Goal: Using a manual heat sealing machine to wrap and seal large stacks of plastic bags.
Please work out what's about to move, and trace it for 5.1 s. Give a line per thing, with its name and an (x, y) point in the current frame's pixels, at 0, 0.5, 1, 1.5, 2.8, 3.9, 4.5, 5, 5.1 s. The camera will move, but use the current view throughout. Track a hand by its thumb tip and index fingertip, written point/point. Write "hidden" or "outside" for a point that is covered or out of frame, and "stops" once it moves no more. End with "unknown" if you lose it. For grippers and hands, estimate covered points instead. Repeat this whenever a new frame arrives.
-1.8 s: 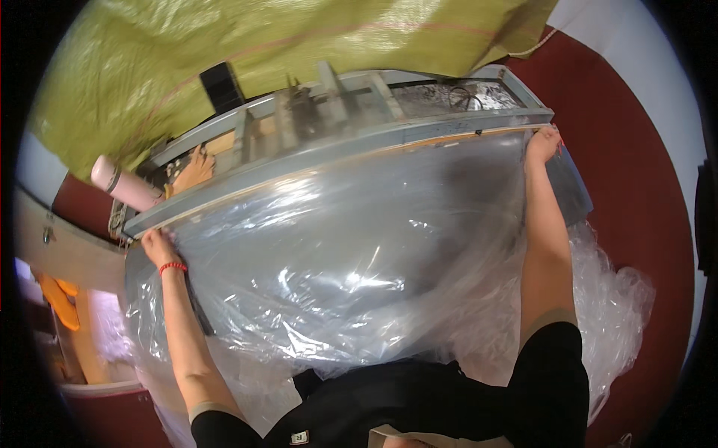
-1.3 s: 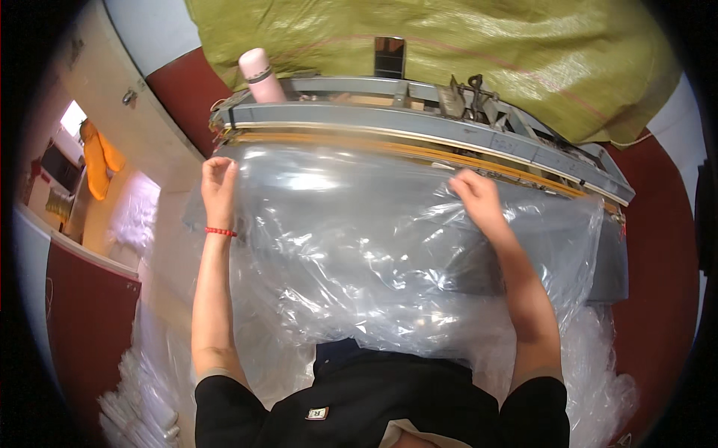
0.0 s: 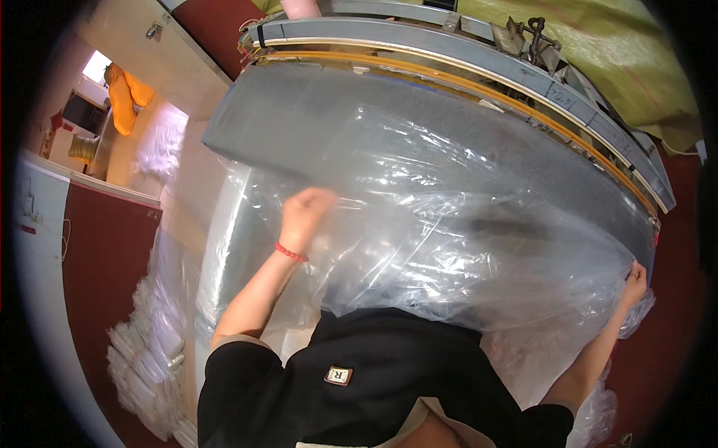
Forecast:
large clear plastic bag: (449, 241) (457, 229) (465, 211) (461, 195) (431, 236) (460, 266) (385, 195) (419, 185) (415, 185)
left hand: (332, 198)/(333, 198) (358, 111)/(350, 109) (317, 64)/(321, 67) (318, 54)/(318, 62) (443, 189)/(443, 185) (288, 208)/(296, 193) (170, 92)/(167, 92) (265, 110)/(258, 91) (260, 102)/(249, 86)
right hand: (637, 262)/(636, 267) (636, 263)/(636, 268) (646, 230)/(643, 229) (633, 189)/(632, 194) (532, 218)/(541, 200) (660, 247)/(656, 245) (641, 226)/(637, 228) (648, 258)/(648, 266) (648, 256)/(649, 264)

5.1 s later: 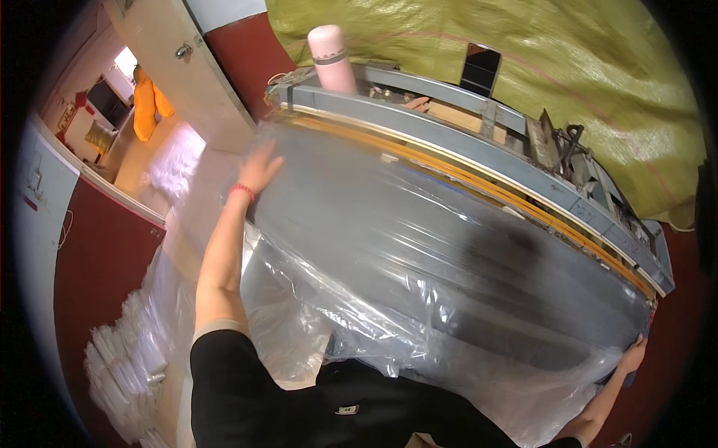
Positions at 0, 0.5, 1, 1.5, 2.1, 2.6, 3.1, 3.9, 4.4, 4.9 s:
large clear plastic bag: (426, 274) (387, 263) stops
large clear plastic bag: hidden (227, 270) (251, 285) (249, 294) (208, 317) (212, 349) (223, 256) (355, 286) (432, 304) (369, 292)
left hand: (281, 164)/(271, 143) (212, 170)/(216, 165) (211, 278)/(211, 276) (246, 257)/(247, 251) (153, 285)/(152, 284) (196, 282)/(187, 274) (70, 268)/(64, 258) (261, 270)/(250, 243) (295, 202)/(298, 207) (217, 181)/(224, 185)
right hand: (641, 333)/(641, 339) (659, 323)/(658, 331) (644, 254)/(648, 251) (559, 211)/(564, 207) (459, 219)/(461, 216) (325, 391)/(322, 380) (478, 14)/outside (511, 253)/(493, 236) (619, 291)/(620, 277) (633, 273)/(632, 268)

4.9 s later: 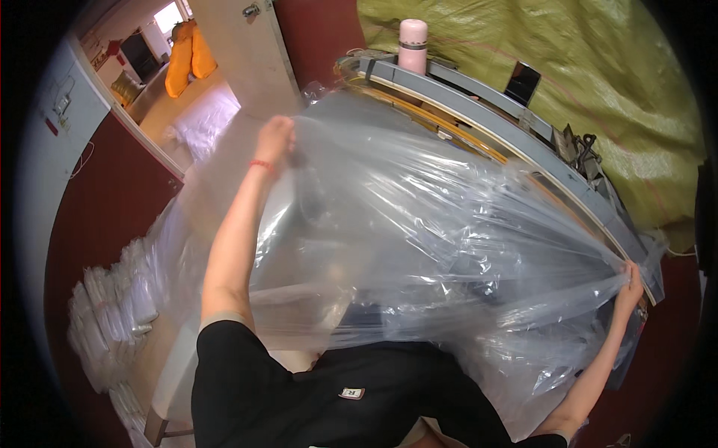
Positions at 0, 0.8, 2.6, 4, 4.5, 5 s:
large clear plastic bag: (421, 235) (409, 263) (380, 274) (454, 138) (321, 265) (92, 261)
left hand: (289, 122)/(294, 127) (304, 225)/(305, 226) (278, 278)/(284, 266) (318, 274)/(316, 257) (294, 269)/(310, 260) (130, 250)/(125, 256)
right hand: (630, 267)/(629, 264) (631, 311)/(630, 311) (422, 158)/(421, 138) (346, 314)/(345, 300) (334, 286)/(315, 272) (446, 212)/(441, 196)

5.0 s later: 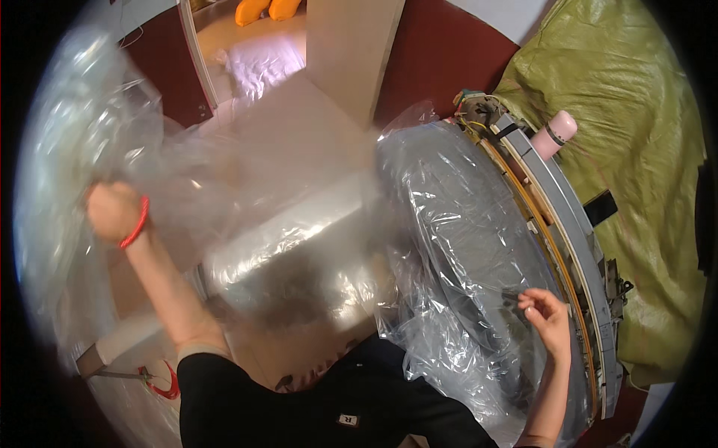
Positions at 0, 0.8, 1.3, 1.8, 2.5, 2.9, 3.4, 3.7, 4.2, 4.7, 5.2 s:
large clear plastic bag: (309, 230) (312, 243) (306, 254) (309, 263) (389, 336) (461, 344) (516, 256) (449, 293) (543, 391) (553, 421) (541, 415)
left hand: (137, 186)/(129, 188) (291, 176)/(296, 172) (327, 209)/(331, 203) (230, 211)/(230, 210) (402, 293)/(400, 288) (299, 184)/(301, 177) (125, 231)/(113, 216) (191, 307)/(192, 304) (562, 359)/(587, 336) (584, 373)/(580, 371) (553, 371)/(553, 368)
right hand: (524, 310)/(525, 293) (509, 342)/(510, 327) (498, 346)/(500, 328) (493, 338)/(493, 321) (469, 392)/(473, 381) (552, 335)/(561, 322) (619, 297)/(619, 291) (566, 339)/(565, 325) (556, 389)/(564, 383) (583, 417)/(579, 403) (575, 406)/(571, 401)

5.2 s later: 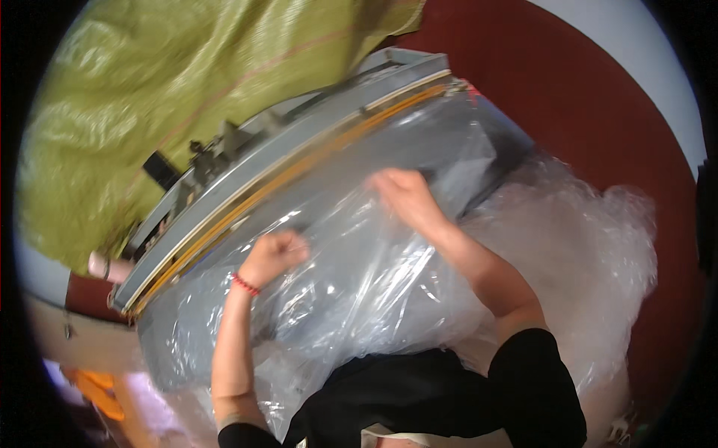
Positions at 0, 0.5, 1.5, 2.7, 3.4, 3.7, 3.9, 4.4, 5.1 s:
large clear plastic bag: (359, 274) (379, 261) (249, 321) (282, 290) (289, 269) (285, 273) (268, 298) (259, 324) (292, 310)
left hand: (300, 254)/(299, 251) (295, 277)/(286, 272) (139, 354)/(123, 339) (147, 297)/(149, 297) (150, 296)/(157, 299) (148, 304)/(152, 306) (153, 303)/(152, 304) (175, 346)/(168, 344) (178, 321)/(174, 318)
right hand: (379, 181)/(372, 187) (482, 129)/(490, 131) (491, 117)/(499, 116) (485, 83)/(486, 82) (427, 95)/(435, 96) (425, 92)/(431, 93) (385, 90)/(395, 84) (317, 178)/(324, 176) (474, 127)/(484, 132)

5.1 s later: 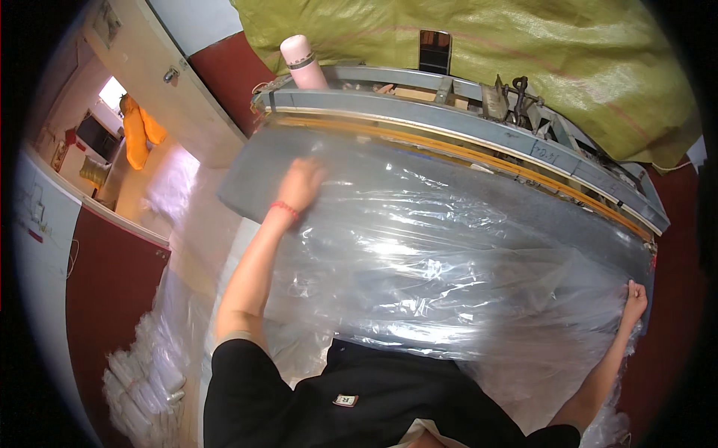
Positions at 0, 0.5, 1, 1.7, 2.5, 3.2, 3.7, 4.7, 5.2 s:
large clear plastic bag: (438, 269) (448, 260) (464, 248) (499, 263) (456, 295) (452, 294) (442, 295) (383, 304) (404, 254)
left hand: (322, 170)/(319, 162) (318, 141)/(313, 142) (297, 119)/(297, 127) (269, 150)/(269, 149) (240, 224)/(243, 222) (487, 191)/(486, 184) (447, 169)/(440, 167) (164, 184)/(166, 176) (260, 176)/(256, 162)
right hand: (633, 282)/(633, 292) (640, 271)/(637, 277) (631, 226)/(630, 231) (660, 282)/(668, 286) (626, 176)/(618, 173) (529, 155)/(518, 157) (466, 186)/(457, 172) (656, 336)/(655, 336) (653, 292)/(651, 295)

